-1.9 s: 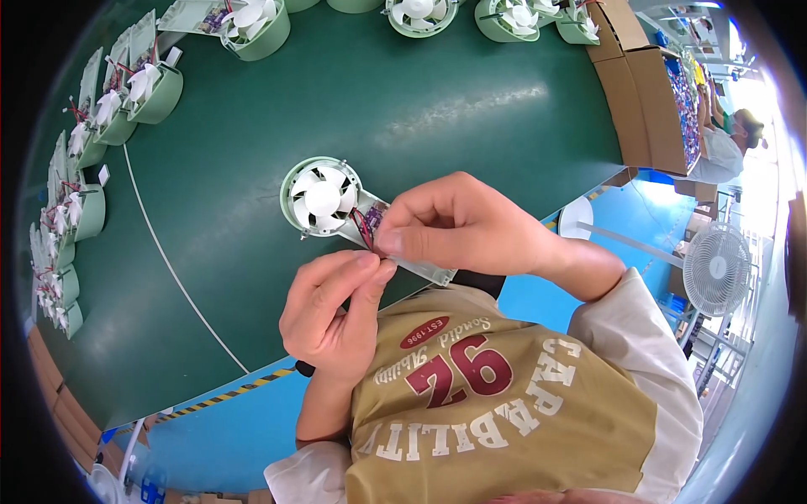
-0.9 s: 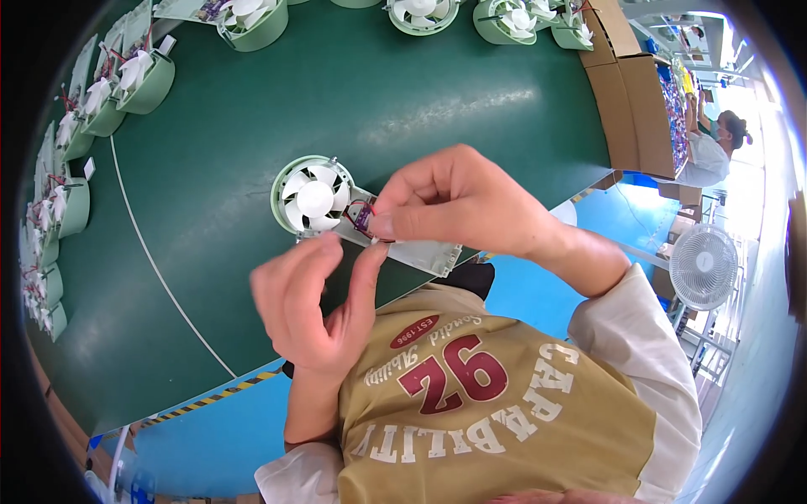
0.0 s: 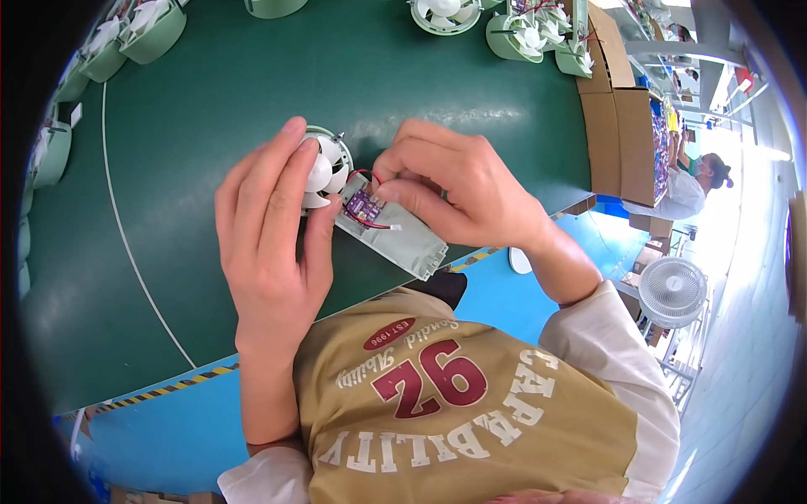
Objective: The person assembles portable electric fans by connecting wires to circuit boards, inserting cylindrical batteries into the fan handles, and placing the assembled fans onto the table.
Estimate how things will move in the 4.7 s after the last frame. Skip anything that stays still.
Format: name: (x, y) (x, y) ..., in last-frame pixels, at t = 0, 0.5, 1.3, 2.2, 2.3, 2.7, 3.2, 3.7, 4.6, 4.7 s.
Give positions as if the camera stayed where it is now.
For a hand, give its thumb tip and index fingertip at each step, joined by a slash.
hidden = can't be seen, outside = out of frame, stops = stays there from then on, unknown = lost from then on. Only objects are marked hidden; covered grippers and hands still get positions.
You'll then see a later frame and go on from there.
right hand: (387, 190)/(389, 180) (384, 192)/(387, 182) (384, 198)/(385, 191) (387, 201)/(382, 193) (390, 203)/(383, 194) (413, 208)/(387, 195) (413, 211)/(413, 215) (434, 206)/(410, 208) (387, 234)/(376, 252) (388, 225)/(377, 253)

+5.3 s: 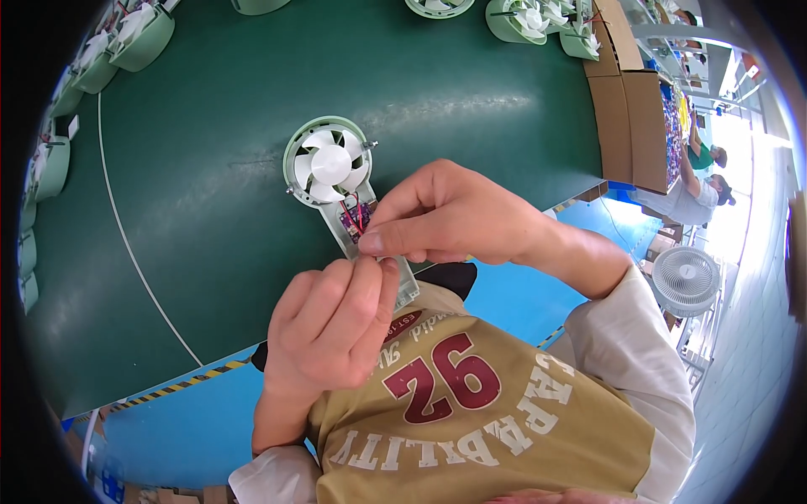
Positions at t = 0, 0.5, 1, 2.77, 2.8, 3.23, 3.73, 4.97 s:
light green portable fan with exposed circuit board: (352, 212) (351, 208) (351, 210) (352, 208) (351, 209) (356, 207) (341, 187) (335, 192)
left hand: (374, 279)/(379, 258) (363, 258)/(348, 251) (370, 260)/(326, 234) (368, 252)/(355, 232) (367, 252)/(355, 233) (363, 258)/(356, 232) (351, 239)/(339, 218) (339, 344)/(343, 339)
right hand: (366, 242)/(390, 262) (367, 231)/(361, 240) (372, 233)/(361, 231) (380, 225)/(364, 217) (384, 226)/(365, 217) (411, 251)/(374, 221) (700, 68)/(683, 59) unknown

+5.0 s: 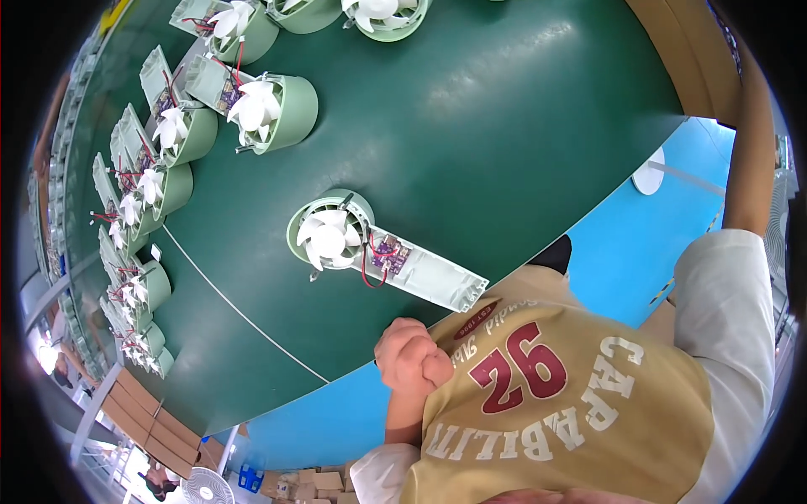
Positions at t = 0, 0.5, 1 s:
left hand: (424, 343)/(426, 339) (426, 327)/(426, 327) (449, 342)/(414, 310)

